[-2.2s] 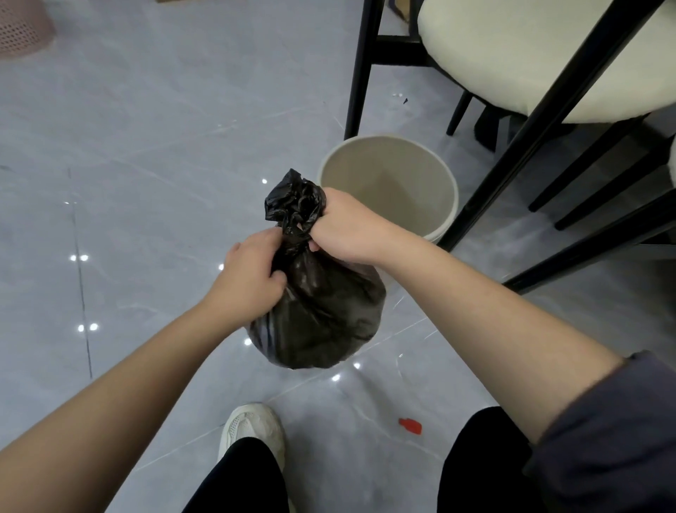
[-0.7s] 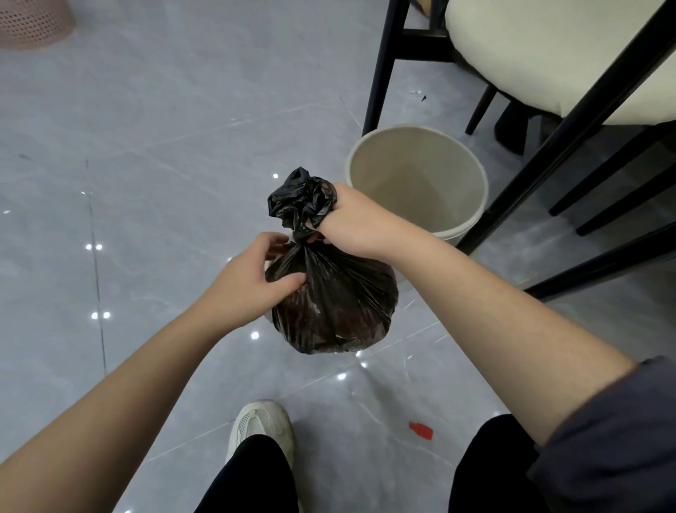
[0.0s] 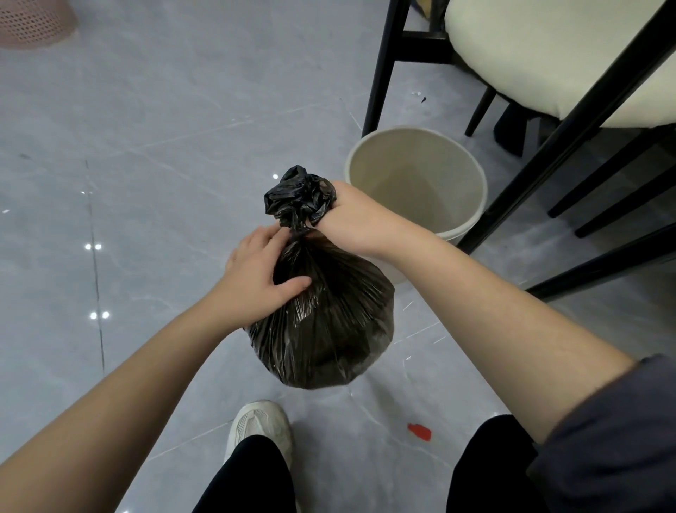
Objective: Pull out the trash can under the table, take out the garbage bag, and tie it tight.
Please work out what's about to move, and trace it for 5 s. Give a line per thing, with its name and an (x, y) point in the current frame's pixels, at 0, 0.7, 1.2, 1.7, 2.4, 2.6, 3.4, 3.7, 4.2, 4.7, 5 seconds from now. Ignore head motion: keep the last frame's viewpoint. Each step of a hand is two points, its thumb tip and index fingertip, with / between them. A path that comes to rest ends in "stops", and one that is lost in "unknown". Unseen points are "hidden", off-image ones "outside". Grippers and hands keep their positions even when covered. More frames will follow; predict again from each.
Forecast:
filled black garbage bag: (322, 307) (329, 293) (312, 320) (329, 315) (343, 314) (350, 320) (326, 286) (294, 247) (323, 315) (329, 303) (337, 318)
left hand: (314, 278)/(297, 230) (287, 262)/(288, 183) (273, 260)/(285, 231) (284, 259)/(294, 266) (292, 264)/(291, 272) (302, 267)/(294, 285) (300, 278)/(292, 301) (279, 260)/(285, 284) (303, 242)/(271, 274) (293, 233)/(281, 258) (289, 237)/(276, 261)
right hand: (303, 213)/(301, 222) (307, 230)/(327, 247) (313, 265)/(321, 278) (316, 265)/(324, 269) (333, 274)/(347, 283) (335, 264)/(339, 274) (328, 234)/(327, 242) (318, 239)/(311, 240) (314, 254)/(326, 262) (338, 252)/(325, 241) (335, 267)/(343, 280)

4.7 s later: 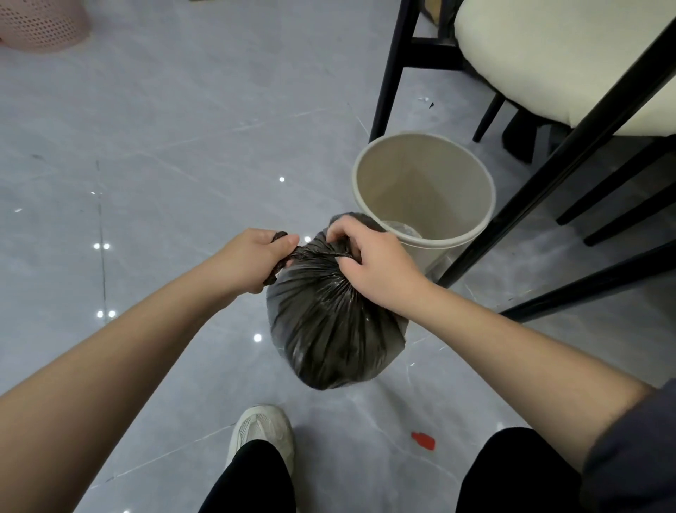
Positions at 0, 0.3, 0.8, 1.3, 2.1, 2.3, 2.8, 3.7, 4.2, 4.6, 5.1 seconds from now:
filled black garbage bag: (334, 309) (341, 324) (323, 294) (345, 310) (352, 338) (345, 333) (354, 334) (358, 327) (359, 335) (374, 315) (373, 297)
left hand: (299, 238)/(287, 263) (295, 241)/(281, 265) (337, 315)/(333, 338) (273, 264)/(278, 276) (331, 274)/(369, 268) (357, 257)/(365, 263) (349, 273)/(353, 278) (346, 242)/(358, 240) (360, 249)/(362, 254) (361, 248)/(354, 245) (383, 273)/(384, 274)
right hand: (343, 257)/(331, 247) (340, 272)/(348, 285) (338, 261)/(329, 265) (349, 273)/(342, 298) (382, 290)/(388, 298) (383, 284)/(388, 294) (385, 280)/(384, 287) (361, 282)/(355, 285) (376, 271)/(387, 280) (391, 264)/(387, 255) (383, 265)/(384, 267)

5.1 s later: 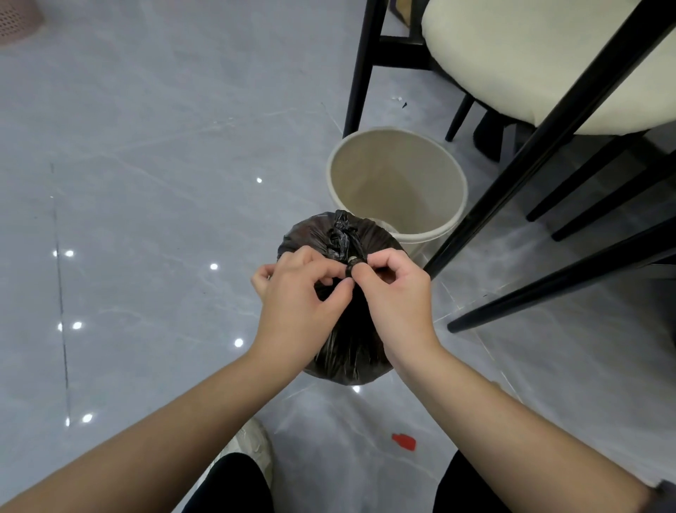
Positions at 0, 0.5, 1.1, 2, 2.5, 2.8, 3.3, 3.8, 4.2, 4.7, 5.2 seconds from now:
filled black garbage bag: (344, 301) (326, 308) (329, 300) (334, 292) (331, 340) (331, 317) (280, 250) outside outside outside outside
left hand: (353, 277)/(355, 278) (333, 272)/(334, 277) (333, 273)/(342, 273) (339, 277)/(338, 298) (336, 284)/(331, 297) (332, 288)/(335, 294) (291, 221)/(294, 218) outside outside outside outside
right hand: (354, 268)/(355, 270) (336, 281)/(330, 278) (343, 275)/(350, 297) (350, 286)/(357, 291) (348, 291)/(352, 296) (350, 297)/(353, 304) (293, 209)/(287, 209) outside outside outside outside

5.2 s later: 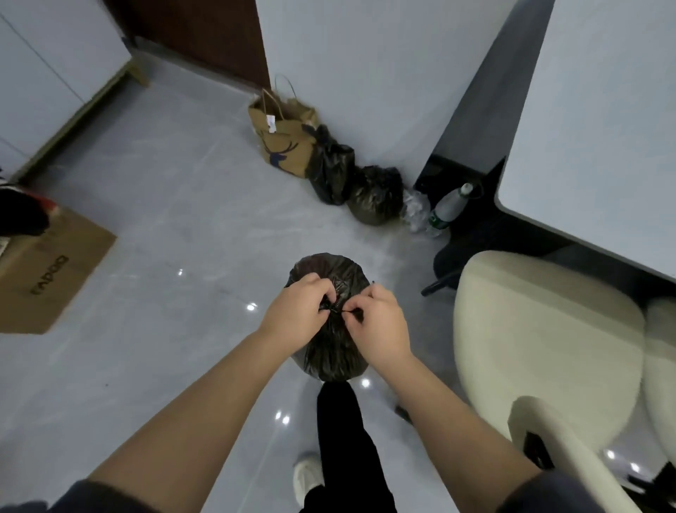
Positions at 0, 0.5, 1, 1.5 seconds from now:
filled black garbage bag: (332, 315) (332, 218) (333, 208) (336, 205)
left hand: (327, 308)/(333, 298) (328, 218)/(334, 214) (335, 201)/(338, 198) (335, 203)/(342, 190)
right hand: (347, 313)/(345, 310) (345, 221)/(340, 224) (346, 207)/(344, 208) (352, 210)/(355, 202)

